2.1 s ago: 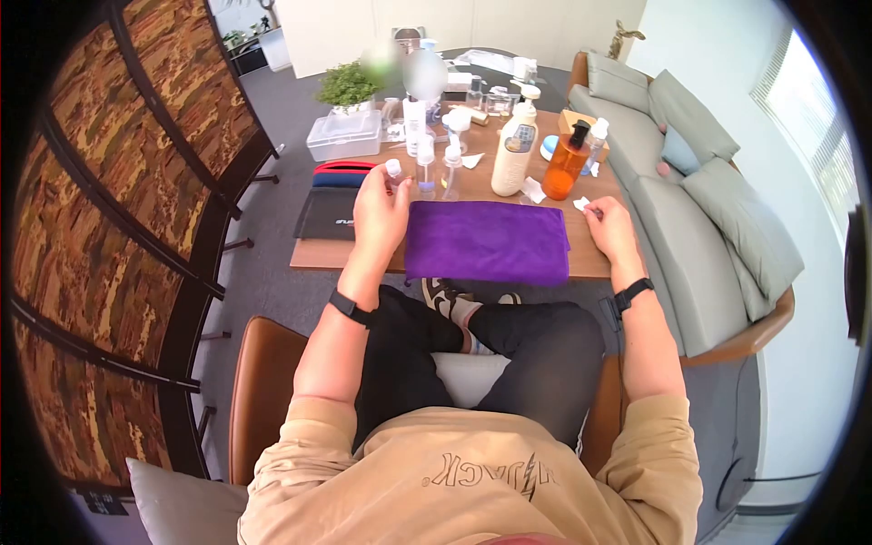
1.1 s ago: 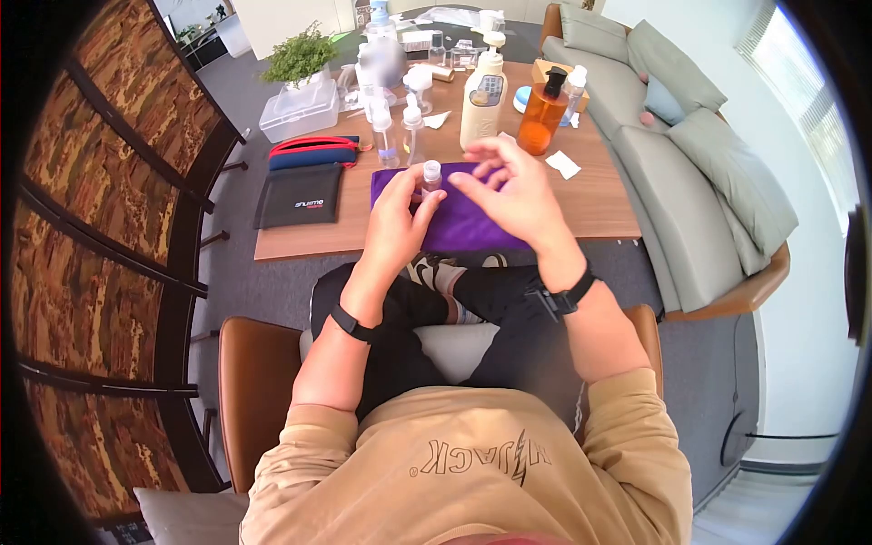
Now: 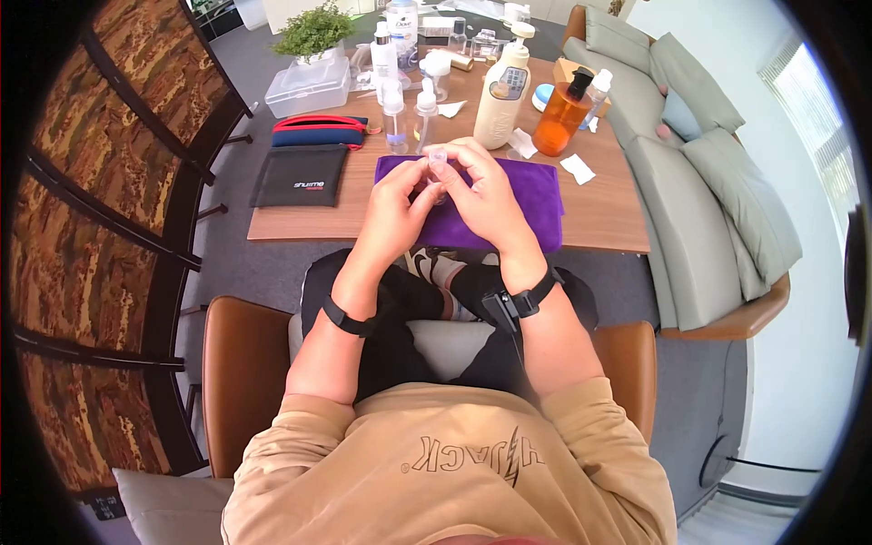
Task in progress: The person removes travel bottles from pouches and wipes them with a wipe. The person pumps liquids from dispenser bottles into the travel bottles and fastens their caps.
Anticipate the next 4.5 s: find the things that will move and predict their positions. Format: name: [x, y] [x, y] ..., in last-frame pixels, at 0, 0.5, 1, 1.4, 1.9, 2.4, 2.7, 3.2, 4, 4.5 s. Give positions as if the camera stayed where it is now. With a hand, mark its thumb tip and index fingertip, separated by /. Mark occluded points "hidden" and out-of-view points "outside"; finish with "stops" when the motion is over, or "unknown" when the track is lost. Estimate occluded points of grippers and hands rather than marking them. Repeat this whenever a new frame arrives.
small clear bottle with pink label: [435, 177] [436, 176] [435, 177] [439, 177] [441, 176] [441, 173] [441, 172] [436, 174] [426, 163] [421, 158]
small translucent bottle cap: [437, 158] [441, 158] [439, 158] [443, 160] [445, 159] [510, 137] [488, 167] [476, 170] stops
cream pump dispenser bottle: [503, 97] [503, 97] [503, 97] [503, 97] [503, 97] [503, 97] [503, 97] [503, 97] [512, 85] [519, 166]
left hand: [440, 186]/[440, 167] [442, 188]/[442, 161] [440, 186]/[442, 164] [441, 189]/[445, 160] [442, 188]/[442, 161] [443, 187]/[444, 163] [444, 188]/[442, 163] [441, 190]/[437, 163] [429, 182]/[423, 155] [423, 179]/[417, 153]
right hand: [430, 169]/[433, 154] [438, 162]/[430, 150] [438, 169]/[442, 144] [426, 185]/[438, 148] [432, 170]/[439, 150] [496, 141]/[499, 130] [488, 175]/[491, 159] [487, 176]/[485, 149] [481, 67]/[540, 1] [492, 152]/[536, 65]

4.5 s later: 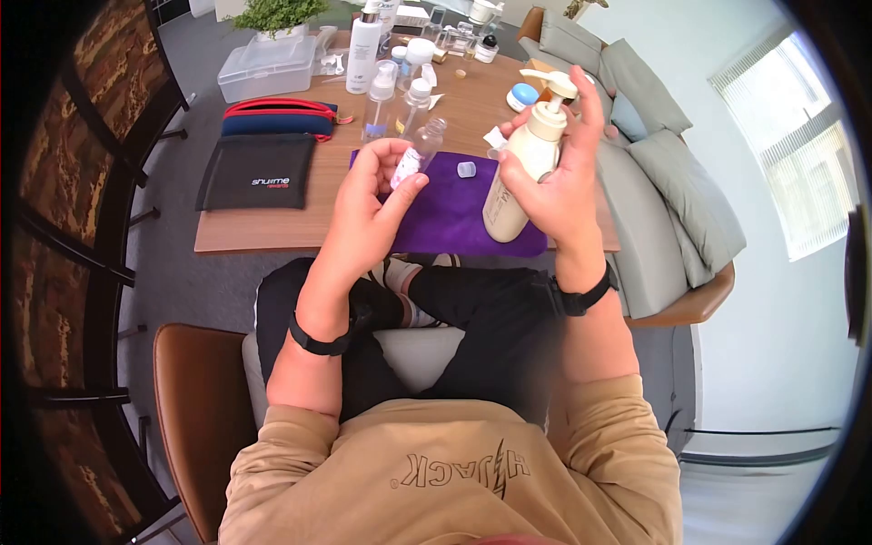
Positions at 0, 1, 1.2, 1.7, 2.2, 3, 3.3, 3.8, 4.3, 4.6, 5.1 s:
small clear bottle with pink label: [417, 154] [436, 104] [425, 93] [449, 98] [452, 100] [445, 98] stops
cream pump dispenser bottle: [525, 169] [504, 162] [501, 162] [516, 166] stops
left hand: [419, 177]/[411, 148] [436, 127]/[422, 86] [417, 113]/[401, 69] [436, 114]/[417, 69] [439, 115]/[421, 76] [431, 111]/[414, 76] stops
right hand: [509, 153]/[574, 70] [477, 174]/[525, 80] [467, 175]/[515, 82] [484, 170]/[542, 83] [486, 167]/[548, 80] [485, 169]/[544, 77] [488, 168]/[553, 77] [490, 167]/[559, 80] [492, 168]/[559, 81] [487, 170]/[551, 79] [485, 171]/[549, 80]

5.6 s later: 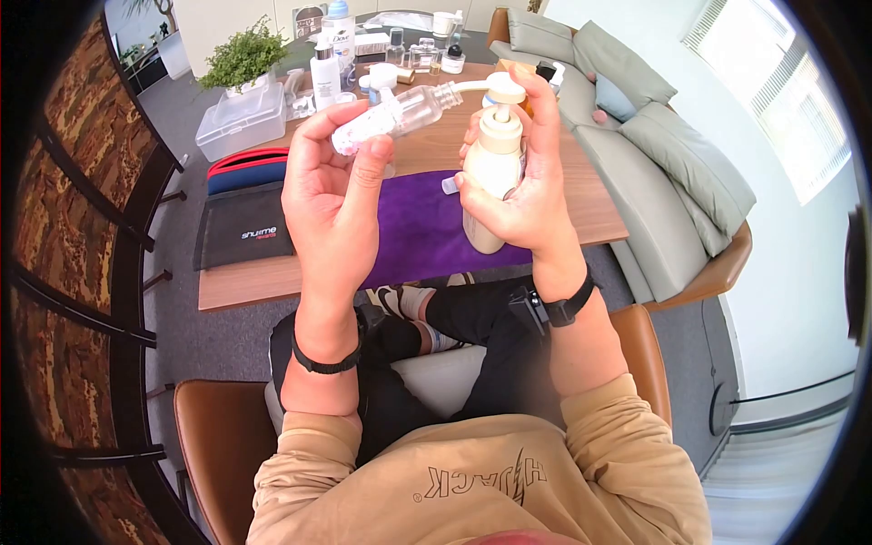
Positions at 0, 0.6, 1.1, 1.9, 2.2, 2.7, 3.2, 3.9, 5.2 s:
small clear bottle with pink label: [391, 119] [393, 119] [397, 120] [402, 124] [370, 143] [374, 184] [392, 192] stops
small translucent bottle cap: [450, 185] [450, 185] [450, 185] [450, 185] [450, 185] [450, 185] [450, 185] [451, 185] [396, 165]
cream pump dispenser bottle: [493, 169] [492, 169] [490, 168] [498, 167] [506, 168] [507, 103] [444, 104] [455, 92] [455, 92]
left hand: [384, 141]/[360, 107] [386, 141]/[360, 107] [388, 142]/[362, 109] [388, 140]/[370, 112] [356, 160]/[343, 146] [379, 204]/[366, 175] [398, 213]/[385, 188] stops
right hand: [460, 180]/[506, 71] [459, 180]/[505, 70] [460, 181]/[503, 71] [468, 181]/[519, 74] [476, 172]/[512, 102] [519, 47]/[534, 28] [431, 50]/[469, 42] [450, 192]/[440, 165] [396, 179]/[402, 159]

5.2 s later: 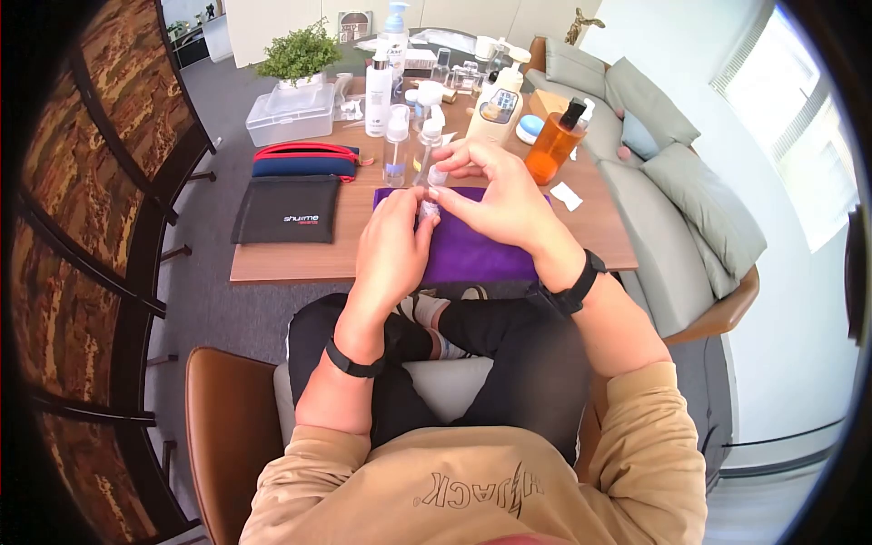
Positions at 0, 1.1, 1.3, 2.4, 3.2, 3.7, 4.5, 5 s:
small clear bottle with pink label: [431, 202] [433, 204] [432, 203] [345, 155] [355, 168] [361, 170] [372, 172] [372, 172]
small translucent bottle cap: [437, 176] [441, 178] [438, 177] [332, 123] [351, 142] hidden hidden [361, 146]
clear travel bottle with blue label: [395, 161] [395, 161] [395, 161] [395, 161] [395, 161] [395, 161] [463, 195] [487, 222]
white pump top with dip tube: [398, 124] [398, 124] [398, 124] [398, 124] [398, 124] [398, 124] [421, 137] [497, 176]
left hand: [432, 218]/[425, 196] [433, 220]/[426, 198] [433, 221]/[425, 199] [354, 160]/[333, 140] [362, 180]/[342, 158] [399, 127]/[380, 79] [446, 150]/[432, 113] [507, 185]/[503, 159]
right hand: [439, 187]/[447, 171] [439, 188]/[446, 136] [439, 189]/[448, 134] [475, 187]/[481, 210] [478, 188]/[484, 209] [479, 189]/[485, 210] [487, 192]/[483, 205] [485, 214]/[473, 207]

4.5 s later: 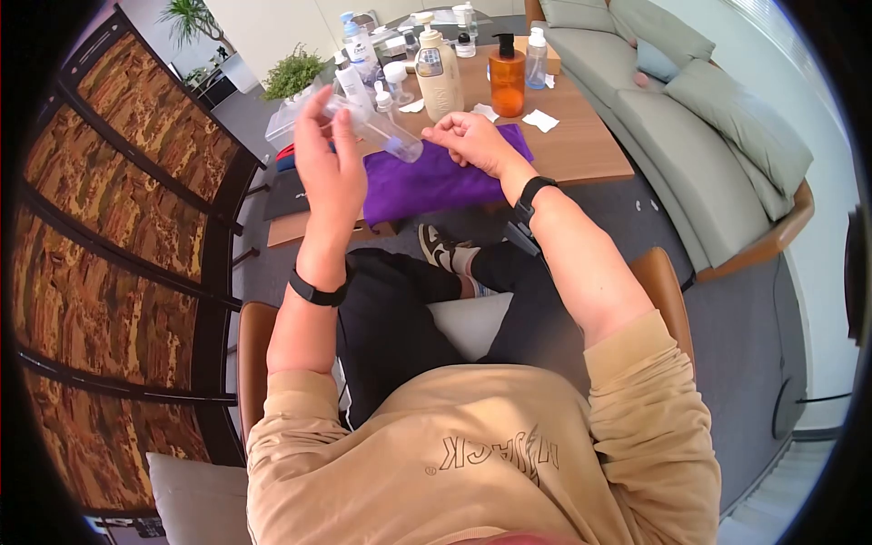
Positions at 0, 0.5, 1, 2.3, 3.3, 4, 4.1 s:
clear travel bottle with blue label: [387, 136] [442, 156] [444, 157] [446, 154] [446, 148] [450, 139] [451, 138]
white pump top with dip tube: [335, 109] [424, 115] [415, 109] [416, 112] [350, 117] [391, 165] [385, 165]
left hand: [342, 111]/[332, 93] [426, 118]/[420, 101] [422, 109]/[412, 100] [434, 117]/[412, 99] [360, 112]/[349, 107] [407, 160]/[393, 144] [431, 154]/[414, 135]
right hand: [424, 131]/[437, 143] [428, 148]/[426, 146] [429, 151]/[425, 146] [430, 157]/[431, 147] [431, 139]/[428, 138] [436, 125]/[431, 131] [439, 124]/[432, 129]

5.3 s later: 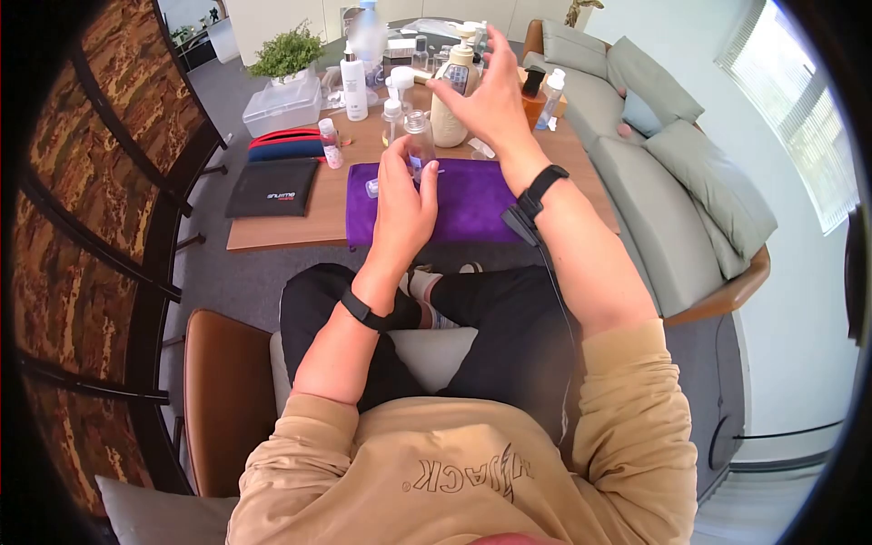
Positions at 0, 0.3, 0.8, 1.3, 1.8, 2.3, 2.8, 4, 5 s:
cream pump dispenser bottle: [454, 98] [451, 98] [500, 149] [501, 167] [495, 169] [494, 169] [494, 167] stops
right hand: [434, 84]/[495, 29] [423, 87]/[474, 21] [479, 140]/[492, 56] [479, 168]/[459, 87] [474, 171]/[451, 95] [476, 173]/[453, 95] [478, 170]/[456, 92] [476, 169]/[459, 89] [480, 167]/[464, 91]

